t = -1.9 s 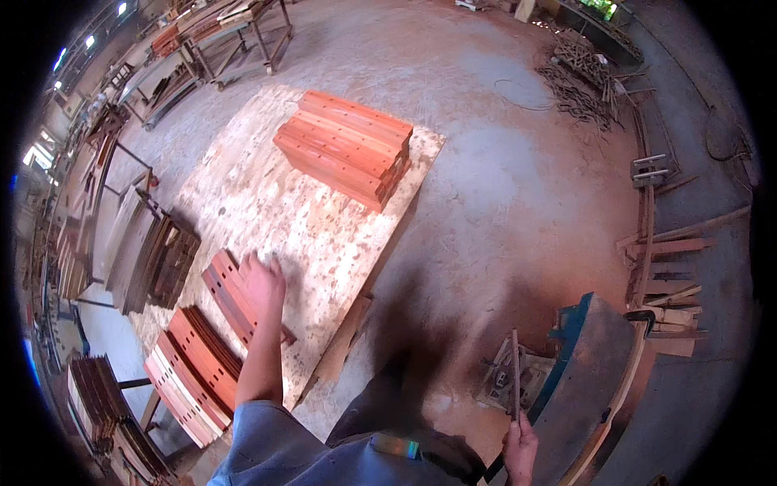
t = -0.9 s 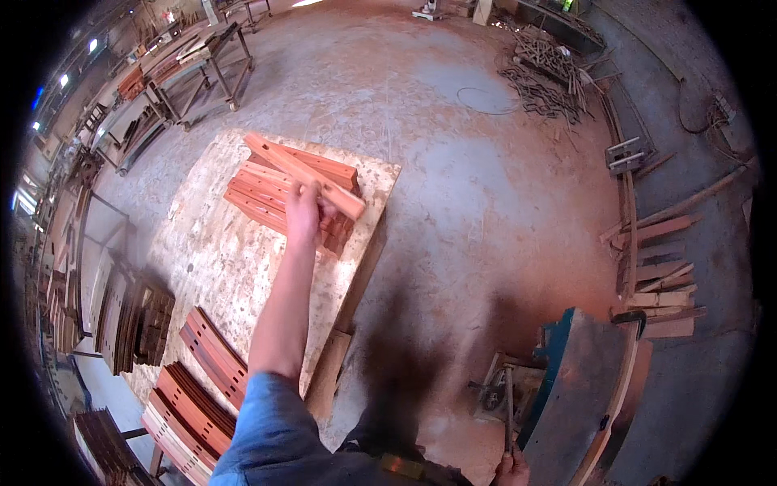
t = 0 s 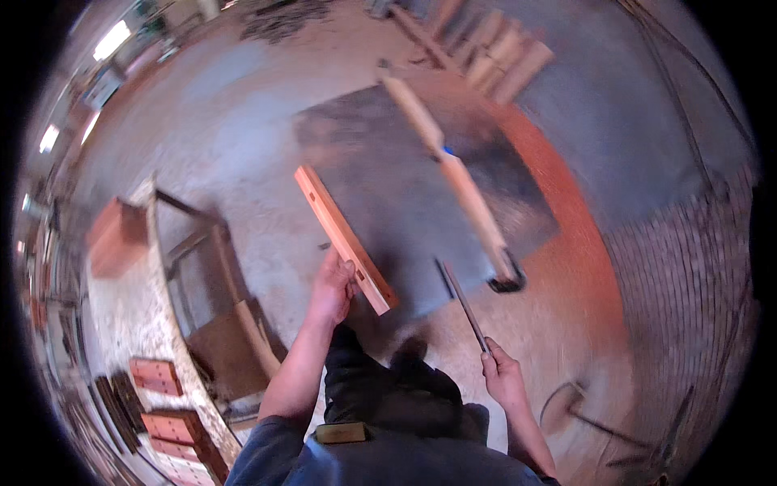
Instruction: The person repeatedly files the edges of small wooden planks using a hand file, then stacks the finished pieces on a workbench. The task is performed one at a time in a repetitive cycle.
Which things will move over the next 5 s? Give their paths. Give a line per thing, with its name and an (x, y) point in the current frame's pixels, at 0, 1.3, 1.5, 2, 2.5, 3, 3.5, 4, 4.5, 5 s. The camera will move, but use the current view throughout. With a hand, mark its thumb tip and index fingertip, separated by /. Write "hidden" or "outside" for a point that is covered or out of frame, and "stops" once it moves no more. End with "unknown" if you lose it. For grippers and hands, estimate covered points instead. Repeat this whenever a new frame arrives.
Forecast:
long thin dark hand file: (465, 306) (499, 327) (498, 325) (498, 327) (489, 306) (470, 251) (444, 207) (411, 196) (439, 267) (410, 258)
pale reddish drilled wooden plank: (345, 239) (445, 220) (444, 220) (445, 221) (432, 202) (411, 164) (396, 134) (378, 113) (281, 161) (195, 278)
left hand: (353, 260)/(352, 240) (458, 238)/(440, 229) (457, 237)/(439, 228) (459, 239)/(446, 235) (446, 213)/(435, 215) (423, 172)/(415, 174) (404, 137)/(397, 141) (391, 122)/(386, 127) (286, 184)/(291, 169) (197, 290)/(199, 286)
right hand: (484, 356)/(487, 343) (513, 370)/(514, 359) (512, 369)/(513, 357) (511, 371)/(512, 357) (501, 347)/(502, 336) (482, 299)/(484, 288) (456, 248)/(459, 242) (427, 229)/(431, 225) (458, 314)/(459, 303) (440, 296)/(438, 285)

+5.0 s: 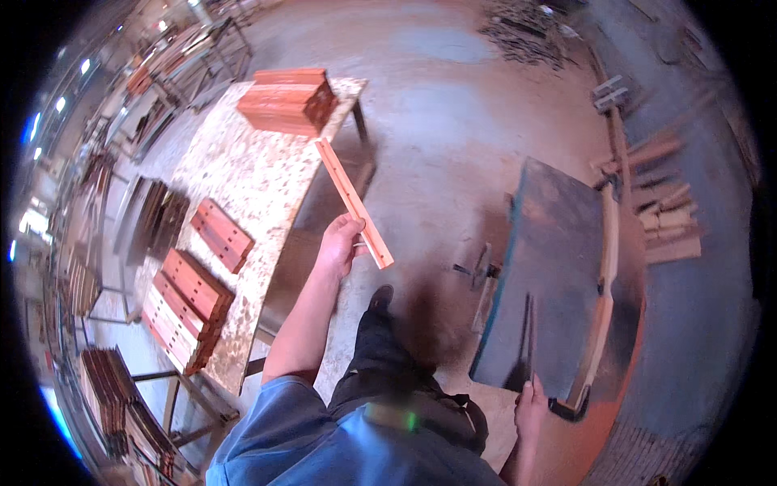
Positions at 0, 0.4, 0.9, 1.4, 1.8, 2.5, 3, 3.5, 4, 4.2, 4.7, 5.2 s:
long thin dark hand file: (531, 340) (461, 278) (423, 233) (438, 243) (448, 262) (474, 308) (534, 447) (522, 454) (528, 441) (534, 436) (553, 395) (573, 341)
pale reddish drilled wooden plank: (354, 203) (256, 213) (238, 233) (231, 228) stops
orange-red drilled wooden plank: hidden (291, 73) (291, 73) (289, 74) (290, 75) (400, 139) (547, 364) (567, 349) (568, 353) (565, 341) (579, 301) (586, 251)
left hand: (361, 220)/(363, 218) (257, 221)/(256, 225) (247, 225)/(231, 228) (295, 79)/(278, 91) (305, 73)/(298, 81) (386, 150)/(404, 149) (538, 362)/(546, 352) (565, 349)/(561, 339) (566, 354)/(558, 340) (563, 343)/(554, 325) (577, 303)/(569, 294) (584, 252)/(577, 249)
right hand: (528, 384)/(530, 373) (474, 321)/(473, 314) (438, 269)/(441, 263) (441, 275)/(448, 270) (443, 294)/(454, 299) (471, 361)/(477, 351) (503, 481)/(512, 472) outside/(502, 479) (506, 473)/(512, 465) (514, 468)/(522, 459) (537, 431)/(541, 423) (560, 378)/(563, 372)

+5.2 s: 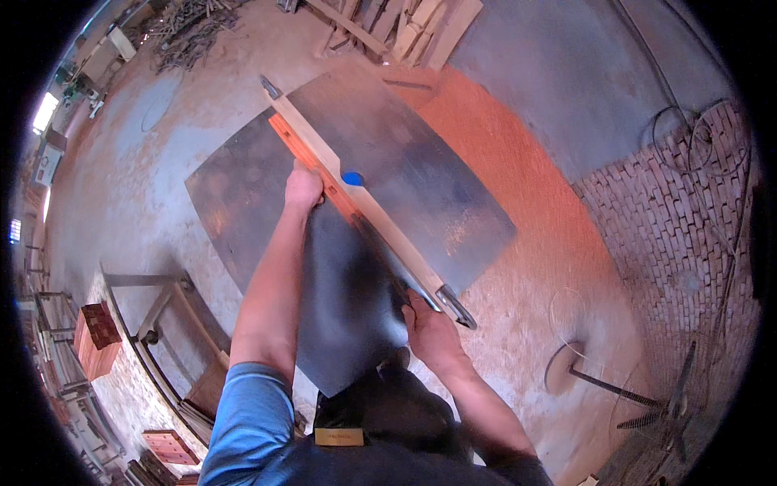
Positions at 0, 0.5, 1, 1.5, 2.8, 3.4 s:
long thin dark hand file: (382, 261) (340, 226) (399, 282) (370, 265) (225, 297) (306, 320)
orange-red drilled wooden plank: (312, 166) (288, 139) (208, 286) (157, 407) (157, 424) (157, 424)
orange-red drilled wooden plank: hidden hidden hidden hidden (100, 359) (126, 356)
left hand: (315, 166)/(309, 171) (305, 147)/(297, 149) (228, 299)/(227, 289) (164, 408)/(170, 408) (103, 357)/(104, 352) (127, 369)/(127, 354)
right hand: (407, 310)/(411, 293) (370, 272)/(374, 256) (431, 327)/(432, 316) (402, 309)/(405, 294) (243, 341)/(258, 326) (342, 368)/(343, 349)

